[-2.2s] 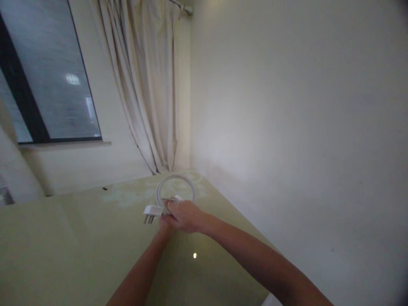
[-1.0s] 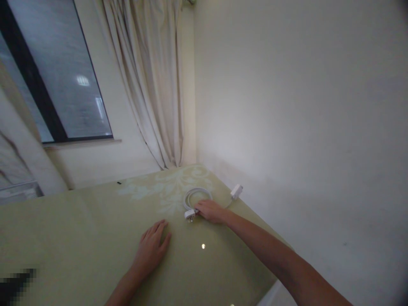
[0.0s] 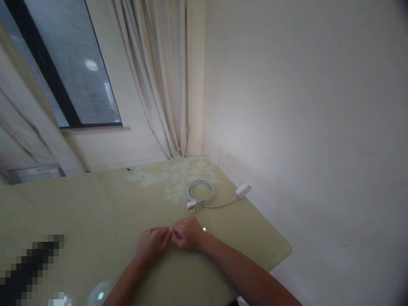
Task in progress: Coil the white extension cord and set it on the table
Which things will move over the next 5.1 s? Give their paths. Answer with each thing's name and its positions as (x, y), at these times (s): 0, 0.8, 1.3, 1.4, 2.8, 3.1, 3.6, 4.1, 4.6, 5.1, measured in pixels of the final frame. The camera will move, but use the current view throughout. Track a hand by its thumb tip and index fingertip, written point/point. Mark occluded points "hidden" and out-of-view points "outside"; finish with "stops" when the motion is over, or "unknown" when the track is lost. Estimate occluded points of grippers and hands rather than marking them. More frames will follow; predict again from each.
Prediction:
white extension cord with power strip: (205, 196) (205, 196) (205, 196) (205, 196) (203, 192) (179, 201) (162, 213) (187, 210) (172, 215) (166, 207)
left hand: (167, 232)/(164, 242) (164, 228)/(161, 243) (164, 232)/(159, 250) (164, 232)/(160, 249) (167, 227)/(160, 243) (165, 209)/(169, 210) (149, 207)/(150, 202) (145, 198)/(149, 198) (159, 193)/(163, 193) (177, 203)/(178, 201)
right hand: (173, 237)/(178, 236) (169, 240)/(173, 239) (168, 245)/(171, 241) (169, 244)/(170, 238) (197, 200)/(196, 199) (178, 203)/(179, 207) (208, 171)/(202, 180) unknown

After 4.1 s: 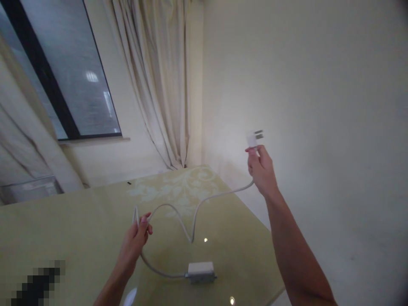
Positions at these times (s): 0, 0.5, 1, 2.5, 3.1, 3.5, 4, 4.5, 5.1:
white extension cord with power strip: (191, 228) (178, 237) (171, 227) (188, 222) (204, 194) (207, 208) (196, 216) (194, 201) (187, 223)
left hand: (149, 217)/(152, 216) (164, 213)/(167, 211) (183, 223)/(183, 219) (160, 204)/(164, 205) (108, 192)/(112, 195) (104, 193)/(103, 194) (134, 193)/(137, 188) (141, 172)/(145, 169) (123, 220)/(125, 221)

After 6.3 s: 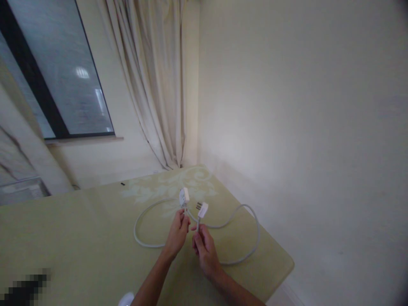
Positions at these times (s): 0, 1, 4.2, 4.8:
white extension cord with power strip: (194, 223) (194, 224) (167, 230) (184, 223)
left hand: (190, 215)/(188, 211) (169, 200)/(168, 198) (128, 236)/(123, 215) (174, 218)/(172, 217)
right hand: (195, 232)/(191, 231) (187, 238)/(185, 239) (173, 281)/(174, 233) (197, 220)/(190, 219)

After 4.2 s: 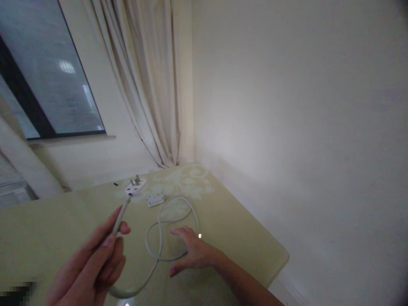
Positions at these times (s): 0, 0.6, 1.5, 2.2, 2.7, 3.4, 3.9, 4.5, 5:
white extension cord with power strip: (161, 231) (180, 222) (190, 229) (187, 227) (181, 229) (173, 230) (157, 236) (173, 253) (173, 255)
left hand: (118, 241)/(113, 218) (170, 217)/(168, 216) (178, 214)/(177, 223) (175, 217)/(176, 222) (180, 220)/(180, 224) (156, 213)/(158, 218) (86, 238)/(87, 242) (127, 222)/(129, 225) (151, 221)/(148, 219)
right hand: (170, 281)/(170, 232) (193, 219)/(186, 218) unknown

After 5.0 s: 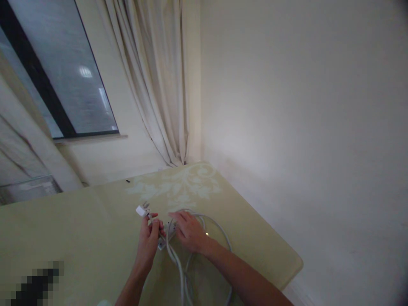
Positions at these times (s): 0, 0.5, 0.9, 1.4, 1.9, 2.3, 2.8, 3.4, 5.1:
white extension cord with power strip: (182, 251) (182, 248) (180, 246) (191, 239) (188, 248) (188, 248) (196, 239) (192, 241) (186, 245)
left hand: (161, 217)/(157, 215) (145, 215)/(139, 214) (154, 212)/(153, 210) (193, 214)/(199, 210) (178, 216)/(177, 210) (173, 216)/(178, 226) (198, 250)/(193, 249) unknown
right hand: (176, 227)/(169, 217) (191, 215)/(185, 214) (198, 219)/(190, 214) (193, 210)/(191, 215) (196, 211)/(196, 216) (197, 209)/(196, 214) (202, 206)/(200, 211) (202, 207)/(199, 211) (209, 204)/(206, 207)

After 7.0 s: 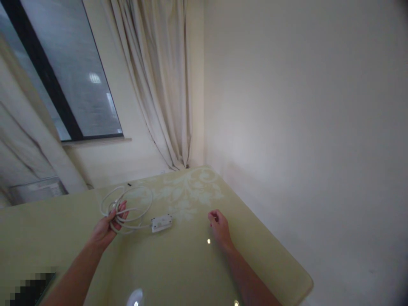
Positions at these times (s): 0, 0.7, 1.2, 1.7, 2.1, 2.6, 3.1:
white extension cord with power strip: (131, 212) (115, 225) (115, 225) (115, 225) (115, 225) (117, 225) (165, 239)
left hand: (118, 213)/(121, 203) (137, 234)/(133, 227) (177, 273)/(182, 271) unknown
right hand: (210, 214)/(209, 217) (202, 217)/(201, 222) (157, 271)/(152, 268) (156, 279)/(157, 279) (160, 264)/(161, 268) (170, 248)/(170, 255) (183, 229)/(184, 220)

